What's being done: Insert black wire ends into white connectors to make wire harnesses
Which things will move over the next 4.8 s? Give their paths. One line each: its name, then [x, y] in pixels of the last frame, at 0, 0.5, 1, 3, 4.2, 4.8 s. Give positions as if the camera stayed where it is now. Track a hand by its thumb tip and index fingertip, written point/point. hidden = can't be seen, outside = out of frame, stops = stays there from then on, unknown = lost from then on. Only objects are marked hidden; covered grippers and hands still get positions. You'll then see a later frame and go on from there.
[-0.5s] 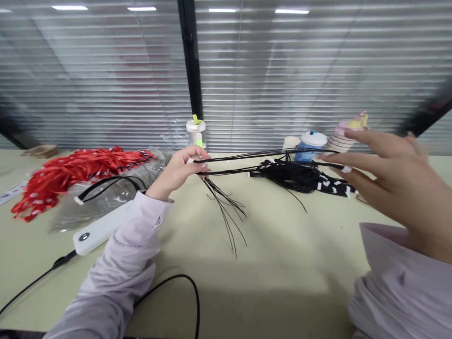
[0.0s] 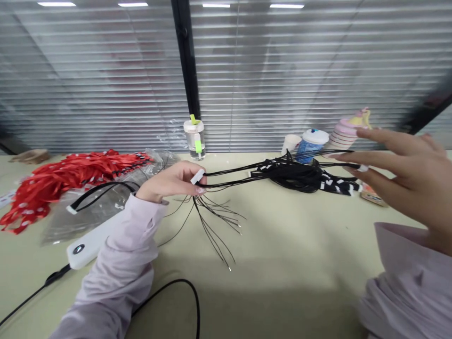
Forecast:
black wire harness with white connectors: [237, 179] [244, 175] [316, 165] [234, 223] [240, 222] [242, 230]
left hand: [205, 195]/[201, 190] [214, 173]/[224, 165] [277, 164]/[273, 169] [216, 197]/[218, 207] [218, 194]/[219, 206] [223, 198]/[223, 216]
right hand: [368, 168]/[338, 163] [395, 144]/[411, 116] [400, 43]/[389, 45] [260, 258]/[257, 257] [237, 220]/[240, 228] [271, 180]/[261, 164]

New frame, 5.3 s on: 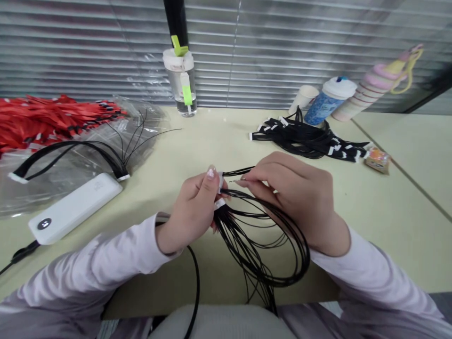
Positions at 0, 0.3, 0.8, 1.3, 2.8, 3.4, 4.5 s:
black wire harness with white connectors: [254, 226] [255, 231] [256, 233] [249, 202] [242, 206] [250, 222] [239, 210]
left hand: [217, 166]/[225, 195] [224, 171]/[225, 202] [229, 170]/[230, 201] [213, 155]/[221, 178] [217, 156]/[216, 181] [222, 174]/[222, 200] [215, 177]/[216, 191]
right hand: [251, 181]/[248, 189] [247, 191]/[249, 198] [251, 189]/[251, 195] [240, 205]/[247, 217] [356, 135]/[385, 62] [246, 183]/[248, 195] [240, 189]/[249, 182]

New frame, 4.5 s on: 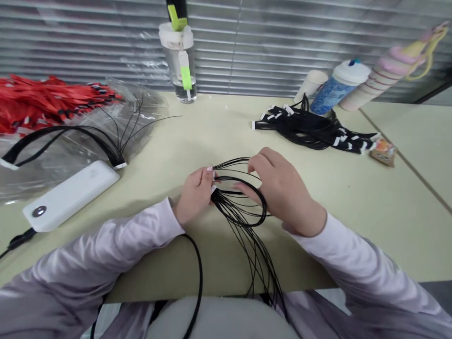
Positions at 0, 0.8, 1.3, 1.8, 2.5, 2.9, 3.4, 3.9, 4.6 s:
black wire harness with white connectors: [240, 200] [237, 194] [238, 194] [239, 196] [241, 205] [240, 206] [241, 210] [234, 192] [238, 194]
right hand: [242, 179]/[252, 171] [229, 191]/[234, 202] [251, 188]/[255, 195] [259, 150]/[252, 127] [239, 177]/[240, 183] [240, 178]/[236, 184] [232, 176]/[230, 184] [242, 192]/[269, 201] [225, 190]/[228, 197]

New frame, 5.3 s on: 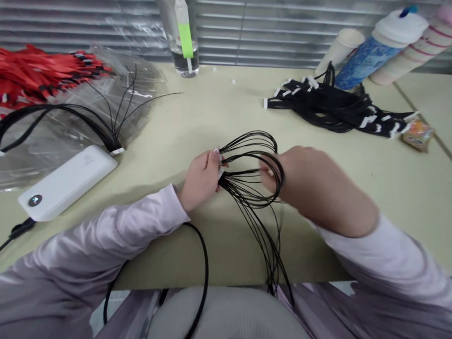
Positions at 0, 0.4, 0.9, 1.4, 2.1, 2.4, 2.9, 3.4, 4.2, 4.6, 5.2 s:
black wire harness with white connectors: [249, 183] [251, 187] [252, 199] [251, 198] [252, 189] [250, 188] [246, 181] [247, 182] [249, 192] [249, 199] [245, 180]
left hand: [221, 147]/[224, 167] [222, 149]/[225, 169] [227, 156]/[226, 174] [227, 157]/[225, 177] [224, 151]/[225, 171] [228, 150]/[226, 168] [216, 144]/[221, 162] [218, 145]/[222, 164] [222, 148]/[224, 168] [227, 152]/[224, 174] [217, 143]/[221, 164]
right hand: [274, 167]/[273, 174] [368, 91]/[369, 31] [241, 161]/[244, 169] [237, 162]/[242, 171] [247, 161]/[248, 147] [255, 139]/[260, 123] [243, 186]/[261, 195] [284, 148]/[287, 150] [248, 159]/[248, 164] [239, 164]/[239, 169] [250, 184]/[276, 189]

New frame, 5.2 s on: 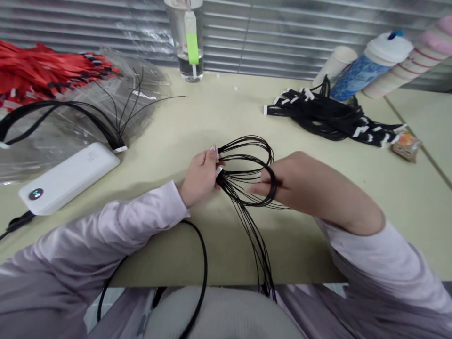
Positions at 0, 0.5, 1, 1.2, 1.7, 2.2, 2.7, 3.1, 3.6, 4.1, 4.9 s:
black wire harness with white connectors: [244, 181] [246, 182] [247, 185] [246, 186] [247, 183] [248, 182] [248, 193] [249, 197] [250, 200] [247, 186] [243, 175]
left hand: [218, 145]/[222, 165] [219, 147]/[221, 166] [218, 147]/[223, 167] [219, 147]/[222, 167] [222, 147]/[222, 168] [221, 148]/[222, 168] [224, 153]/[224, 173] [224, 156]/[223, 178] [225, 158]/[224, 177] [225, 150]/[223, 168] [211, 143]/[217, 161]
right hand: [249, 185]/[274, 190] [242, 181]/[247, 191] [233, 183]/[239, 194] [233, 184]/[237, 190] [238, 183]/[238, 189] [330, 129]/[321, 121] [245, 160]/[247, 167] [235, 162]/[239, 171] [231, 161]/[236, 173] [252, 153]/[255, 128] [234, 176]/[243, 187]

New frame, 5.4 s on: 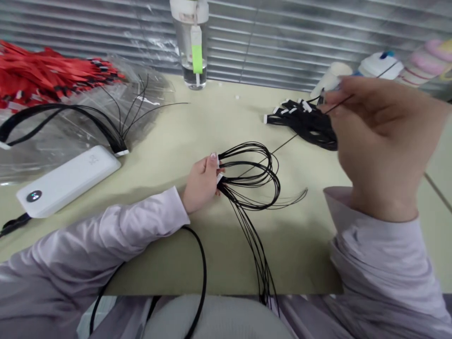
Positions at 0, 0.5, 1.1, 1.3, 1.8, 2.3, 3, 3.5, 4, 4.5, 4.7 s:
black wire harness with white connectors: [247, 185] [247, 195] [246, 199] [245, 199] [244, 201] [245, 203] [247, 207] [244, 189] stops
left hand: [219, 152]/[222, 170] [223, 154]/[223, 172] [225, 156]/[222, 177] [224, 155]/[222, 177] [225, 155]/[222, 178] [225, 155]/[222, 179] [229, 159]/[224, 181] [217, 151]/[220, 171] stops
right hand: [336, 114]/[322, 97] [244, 165]/[244, 170] [236, 167]/[238, 173] [235, 167]/[238, 172] [239, 170]/[243, 175] [239, 171]/[245, 176] [239, 171]/[241, 178] [242, 169]/[256, 162] [233, 188]/[244, 201] [225, 186]/[229, 191] [227, 186]/[231, 191]

